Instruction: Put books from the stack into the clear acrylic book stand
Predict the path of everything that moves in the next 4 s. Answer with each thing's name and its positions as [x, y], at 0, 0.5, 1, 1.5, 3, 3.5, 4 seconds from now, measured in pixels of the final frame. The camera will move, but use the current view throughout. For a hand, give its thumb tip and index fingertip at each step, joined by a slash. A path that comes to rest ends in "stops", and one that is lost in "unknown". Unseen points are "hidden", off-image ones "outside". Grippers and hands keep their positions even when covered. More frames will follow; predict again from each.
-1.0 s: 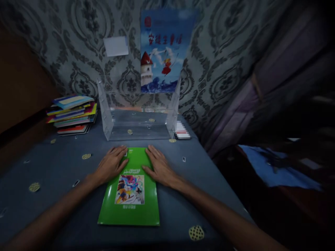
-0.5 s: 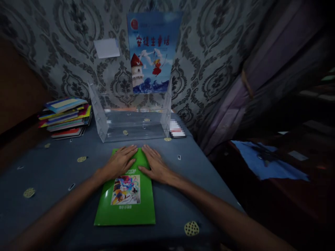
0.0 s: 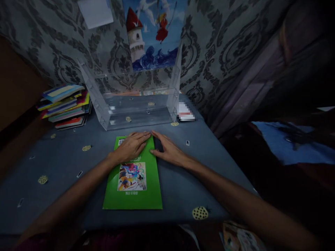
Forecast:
right hand: [150, 151]/[150, 131] [149, 151]/[147, 133] [149, 151]/[147, 135] [151, 156]/[149, 138] [160, 195]/[154, 170] unknown

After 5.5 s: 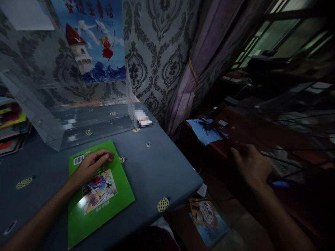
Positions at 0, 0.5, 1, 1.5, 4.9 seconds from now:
left hand: [112, 154]/[113, 158] [112, 156]/[114, 159] [106, 153]/[111, 146] [106, 153]/[113, 145] unknown
right hand: [231, 147]/[235, 147] [228, 147]/[238, 143] [124, 203]/[114, 182] [121, 213]/[107, 190] unknown

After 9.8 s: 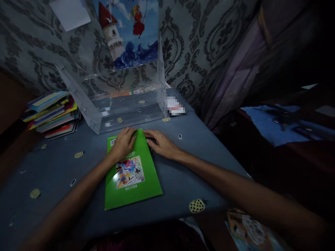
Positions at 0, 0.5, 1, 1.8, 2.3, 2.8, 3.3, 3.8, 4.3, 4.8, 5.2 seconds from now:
green paperback book: [130, 167] [125, 170] [126, 170] [126, 169] [125, 172] [126, 171] [125, 169] [127, 159] [124, 160] stops
left hand: [135, 135]/[139, 131] [148, 139]/[142, 134] [143, 136]/[141, 132] [143, 139]/[148, 136] [141, 138]/[146, 136] [114, 146]/[118, 138] [112, 146]/[117, 139] [111, 142]/[115, 137] [126, 163]/[132, 155] [143, 190]/[146, 174] [142, 189]/[147, 174]
right hand: [147, 141]/[140, 133] [155, 133]/[149, 125] [154, 135]/[148, 127] [151, 139]/[142, 129] [148, 142]/[140, 133] [145, 145]/[139, 137] [140, 154]/[138, 140] [135, 149]/[132, 137] [149, 181]/[140, 163] [155, 191]/[145, 179] [156, 191]/[145, 179]

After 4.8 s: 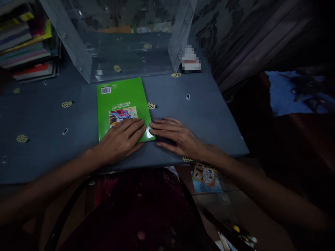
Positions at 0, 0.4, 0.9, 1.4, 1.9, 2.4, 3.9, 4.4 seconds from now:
left hand: [144, 142]/[148, 128] [143, 141]/[149, 129] [139, 141]/[149, 135] [131, 145]/[143, 138] [97, 155]/[112, 147] [95, 159]/[106, 150] [106, 123]/[113, 115] [111, 104]/[114, 92]
right hand: [156, 143]/[147, 132] [157, 143]/[147, 132] [159, 143]/[149, 142] [159, 144]/[149, 141] [157, 145]/[147, 142] [122, 169]/[112, 160] [129, 131]/[122, 110] [131, 95]/[130, 81]

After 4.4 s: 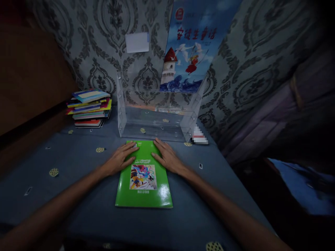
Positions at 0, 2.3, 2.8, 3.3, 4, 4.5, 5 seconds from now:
green paperback book: [143, 173] [151, 145] [156, 147] [155, 146] [153, 142] [154, 142] [156, 143]
left hand: [134, 157]/[138, 148] [130, 133]/[138, 138] unknown
right hand: [151, 153]/[152, 141] [170, 136]/[162, 138] [176, 143]/[168, 136] [175, 149]/[168, 141] [174, 148]/[167, 143] [174, 147]/[167, 141] [179, 140]/[170, 139]

